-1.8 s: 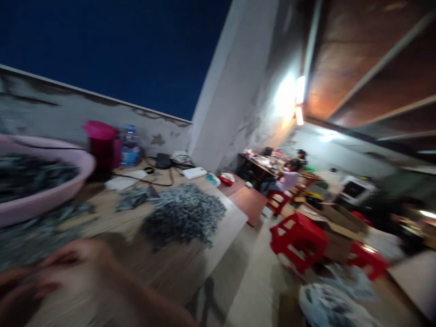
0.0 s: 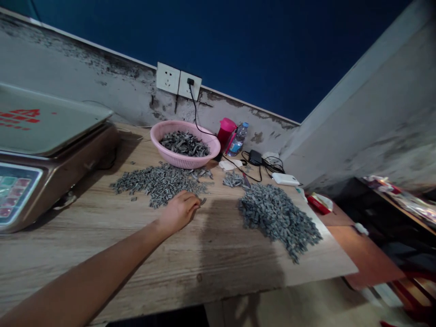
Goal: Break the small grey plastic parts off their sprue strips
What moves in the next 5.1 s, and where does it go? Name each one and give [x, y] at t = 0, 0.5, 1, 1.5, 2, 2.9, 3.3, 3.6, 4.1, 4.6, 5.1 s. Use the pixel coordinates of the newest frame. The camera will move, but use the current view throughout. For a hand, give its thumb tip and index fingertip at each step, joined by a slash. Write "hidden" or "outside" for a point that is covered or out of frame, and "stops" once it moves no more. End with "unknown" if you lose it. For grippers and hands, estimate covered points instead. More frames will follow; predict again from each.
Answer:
small grey plastic sprue strip: hidden [203, 203] [209, 195] [213, 189] [214, 186] [212, 196] [214, 195] [212, 197] [205, 195] [200, 197] [199, 198]
left hand: [198, 204]/[200, 207] [200, 205]/[202, 208] [199, 204]/[203, 207] [187, 190]/[190, 188] [200, 194]/[199, 196] [206, 193]/[205, 192] [204, 194]/[204, 193] [204, 195]/[204, 193] [207, 187]/[203, 187] [200, 198]/[194, 195] [198, 198]/[196, 189]

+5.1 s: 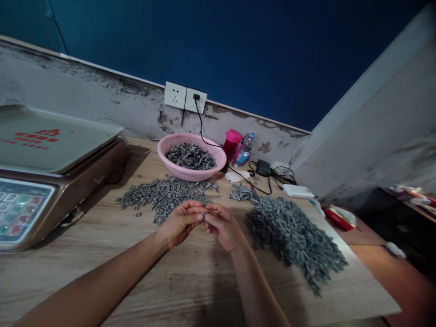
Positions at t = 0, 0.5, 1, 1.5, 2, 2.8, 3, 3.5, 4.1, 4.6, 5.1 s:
left hand: [203, 216]/[200, 205] [205, 221]/[204, 203] [201, 214]/[204, 211] [207, 220]/[207, 215] [208, 223]/[209, 221] [200, 220]/[204, 222] [199, 220]/[200, 220] [202, 213]/[199, 212] [205, 216]/[200, 212] [202, 214]/[199, 207] [200, 217]/[203, 212]
right hand: [207, 214]/[207, 209] [204, 216]/[202, 214] [208, 213]/[210, 215] [209, 216]/[209, 215] [208, 224]/[213, 220] [199, 223]/[208, 219] [201, 220]/[203, 222] [208, 211]/[206, 209] [208, 214]/[208, 213] [209, 215]/[204, 210] [205, 220]/[205, 209]

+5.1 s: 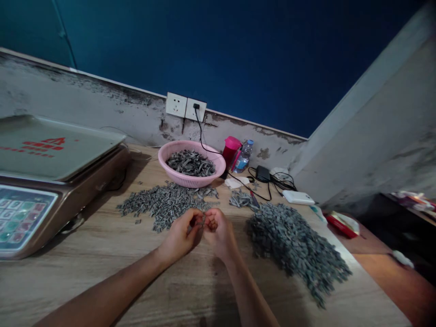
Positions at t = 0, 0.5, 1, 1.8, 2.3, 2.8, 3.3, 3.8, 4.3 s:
right hand: [204, 227]/[204, 216] [205, 226]/[205, 212] [203, 226]/[203, 215] [206, 217]/[208, 211] [205, 220]/[206, 216] [205, 224]/[203, 211] [204, 225]/[204, 212] [204, 226]/[203, 212] [203, 230]/[201, 217]

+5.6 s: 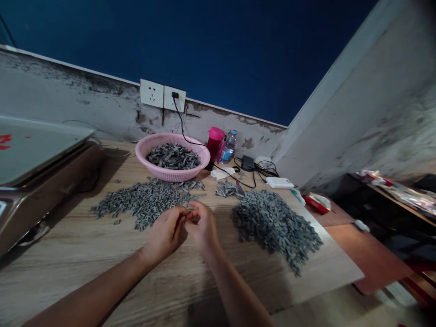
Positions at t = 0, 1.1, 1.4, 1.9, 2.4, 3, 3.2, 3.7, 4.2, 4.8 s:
right hand: [186, 219]/[188, 204] [183, 220]/[186, 202] [176, 227]/[186, 203] unknown

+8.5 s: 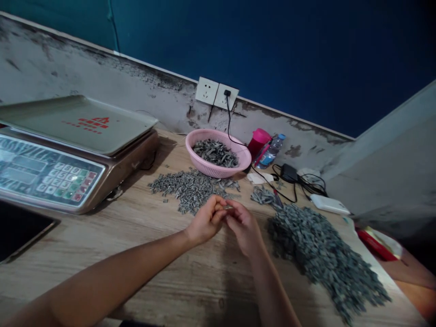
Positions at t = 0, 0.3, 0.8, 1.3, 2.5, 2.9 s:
small red-handled cutter: [278, 199] [278, 199] [278, 192] [265, 201] [232, 222] [225, 226]
left hand: [226, 209]/[225, 207] [226, 209]/[225, 209] [223, 198]/[221, 202] [222, 198]/[218, 199] [226, 209]/[221, 206] [218, 203]/[217, 201]
right hand: [225, 214]/[225, 201] [231, 210]/[232, 200] [278, 195]/[278, 193] [266, 206]/[265, 194] [238, 241]/[231, 228] [231, 245]/[225, 229]

